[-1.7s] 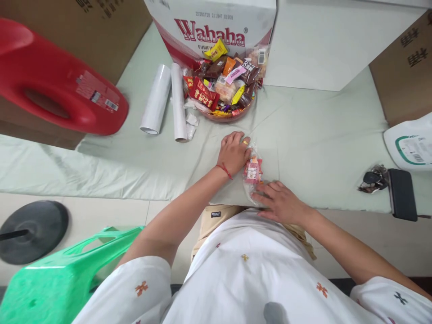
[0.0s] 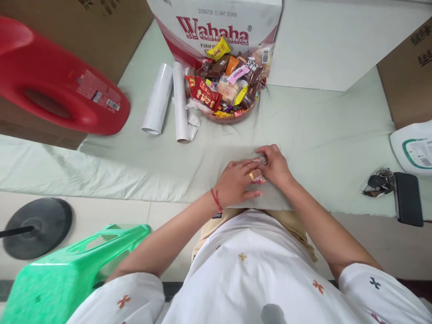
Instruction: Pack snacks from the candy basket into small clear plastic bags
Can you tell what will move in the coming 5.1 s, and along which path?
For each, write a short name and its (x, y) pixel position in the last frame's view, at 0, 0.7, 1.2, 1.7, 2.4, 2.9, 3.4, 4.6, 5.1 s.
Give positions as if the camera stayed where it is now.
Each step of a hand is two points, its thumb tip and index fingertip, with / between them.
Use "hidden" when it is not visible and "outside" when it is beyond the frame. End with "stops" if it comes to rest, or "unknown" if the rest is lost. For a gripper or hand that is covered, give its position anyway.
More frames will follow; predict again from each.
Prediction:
red snack packet in clear plastic: (259, 171) (255, 167) (254, 171) (257, 170) (256, 170) (330, 172) hidden hidden hidden
crumpled clear plastic film: (194, 119) (194, 119) (194, 119) (194, 119) (194, 119) (194, 119) (194, 119) (255, 177) (260, 179)
left hand: (262, 189)/(262, 177) (255, 163)/(252, 163) (251, 164)/(250, 166) (258, 170)/(253, 169) (252, 167)/(254, 170) (230, 176)/(230, 177) (210, 165)/(213, 166) (246, 176)/(240, 183) (258, 181)/(251, 188)
right hand: (257, 163)/(256, 154) (259, 172)/(256, 172) (260, 171)/(259, 172) (262, 171)/(261, 173) (255, 174)/(253, 176) (326, 167)/(339, 171) (343, 134)/(338, 141) (259, 181)/(259, 179) (272, 176)/(266, 180)

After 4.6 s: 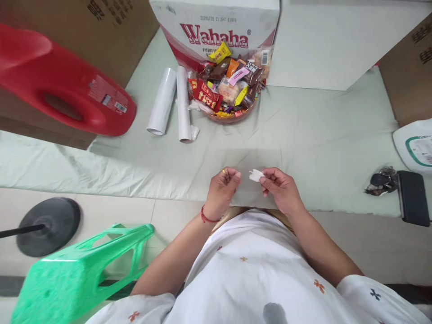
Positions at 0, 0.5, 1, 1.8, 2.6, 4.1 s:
crumpled clear plastic film: (256, 176) (260, 177) (264, 177) (257, 177) (253, 193) (258, 180)
left hand: (245, 173)/(240, 181) (257, 178)/(251, 186) (245, 180)/(241, 186) (232, 180)/(228, 184) (241, 190)/(235, 197) (264, 183)/(258, 189)
right hand: (259, 178)/(259, 177) (272, 173)/(266, 178) (288, 172)/(291, 176) (288, 176)/(285, 167) (270, 195)/(269, 182) (271, 195)/(268, 192)

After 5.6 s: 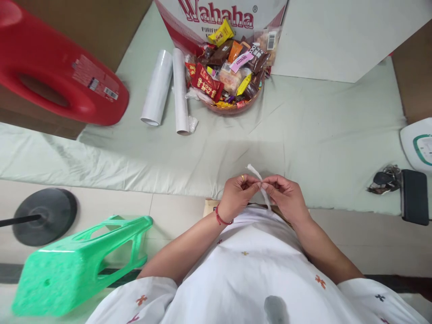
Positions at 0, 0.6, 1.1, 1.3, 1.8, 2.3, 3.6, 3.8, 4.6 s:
crumpled clear plastic film: (262, 185) (263, 191) (265, 190) (266, 190) (262, 184) (260, 184) (254, 192) (260, 191) (278, 183)
left hand: (265, 183)/(260, 186) (263, 186)/(261, 189) (267, 187)/(263, 189) (264, 187)/(262, 191) (261, 180)/(258, 184) (257, 187)/(256, 194) (255, 180)/(250, 187) (260, 179)/(256, 186) (279, 184)/(271, 190)
right hand: (262, 184)/(261, 185) (263, 185)/(263, 187) (266, 182)/(265, 187) (267, 181)/(266, 187) (265, 182)/(265, 188) (263, 177)/(264, 182) (274, 176)/(278, 184) (259, 183)/(262, 185) (284, 172)/(286, 178)

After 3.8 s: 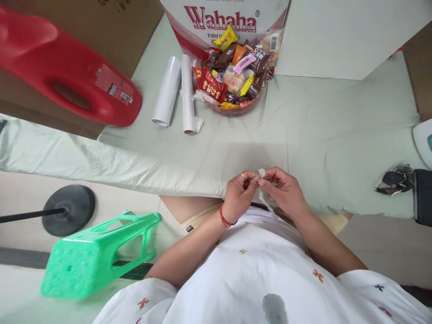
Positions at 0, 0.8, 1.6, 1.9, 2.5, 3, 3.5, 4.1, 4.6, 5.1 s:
crumpled clear plastic film: (261, 187) (279, 180) (282, 177) (283, 176) (275, 175) (275, 175) (276, 171) (282, 169) (285, 165) (286, 167)
left hand: (261, 176)/(258, 183) (280, 181)/(273, 188) (274, 170)/(271, 180) (286, 181)/(276, 189) (273, 171)/(265, 182) (270, 171)/(261, 180) (285, 182)/(273, 184) (288, 180)/(279, 179) (277, 179)/(270, 184) (269, 165)/(272, 175)
right hand: (261, 180)/(263, 182) (286, 169)/(288, 175) (289, 171)/(291, 179) (289, 168)/(290, 175) (293, 178)/(294, 186) (284, 178)/(282, 186) (284, 176)/(281, 181) (291, 172)/(288, 178) (294, 170)/(292, 177) (297, 173)/(295, 180)

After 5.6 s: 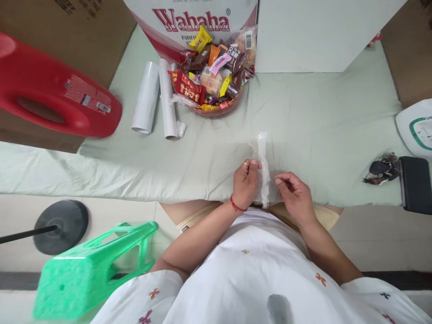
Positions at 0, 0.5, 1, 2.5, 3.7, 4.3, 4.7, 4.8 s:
crumpled clear plastic film: (263, 168) (263, 169) (261, 170) (255, 168) (245, 166) (252, 168) (248, 165) (247, 166)
left hand: (257, 159)/(260, 169) (258, 168)/(262, 172) (254, 167)/(258, 176) (235, 165)/(245, 162) (219, 152)/(231, 158) (228, 150)/(232, 164) (224, 146)/(230, 160) (222, 147)/(229, 160)
right hand: (277, 180)/(275, 181) (265, 169)/(264, 173) (266, 165)/(267, 172) (262, 167)/(265, 179) (266, 168)/(272, 172) (279, 163)/(285, 166) (262, 172)/(254, 167) (255, 176)/(253, 174)

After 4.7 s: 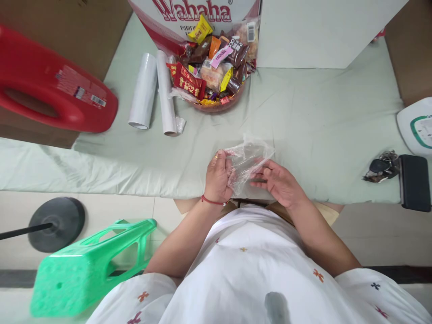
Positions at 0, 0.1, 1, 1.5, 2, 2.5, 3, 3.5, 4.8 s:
crumpled clear plastic film: (249, 162) (248, 163) (250, 174) (255, 180) (253, 166) (258, 168) (260, 171) (259, 173) (244, 167)
left hand: (225, 143)/(231, 156) (223, 143)/(230, 157) (227, 150)/(234, 159) (240, 164)/(240, 168) (221, 153)/(235, 164) (235, 165)/(234, 158) (239, 147)/(238, 162) (229, 152)/(234, 166) (211, 141)/(217, 158)
right hand: (264, 169)/(255, 164) (256, 173)/(254, 172) (265, 159)/(264, 147) (259, 152)/(263, 153) (290, 144)/(284, 150) (269, 157)/(273, 159) (276, 160)/(280, 164) (296, 153)/(281, 159) (274, 152)/(273, 157)

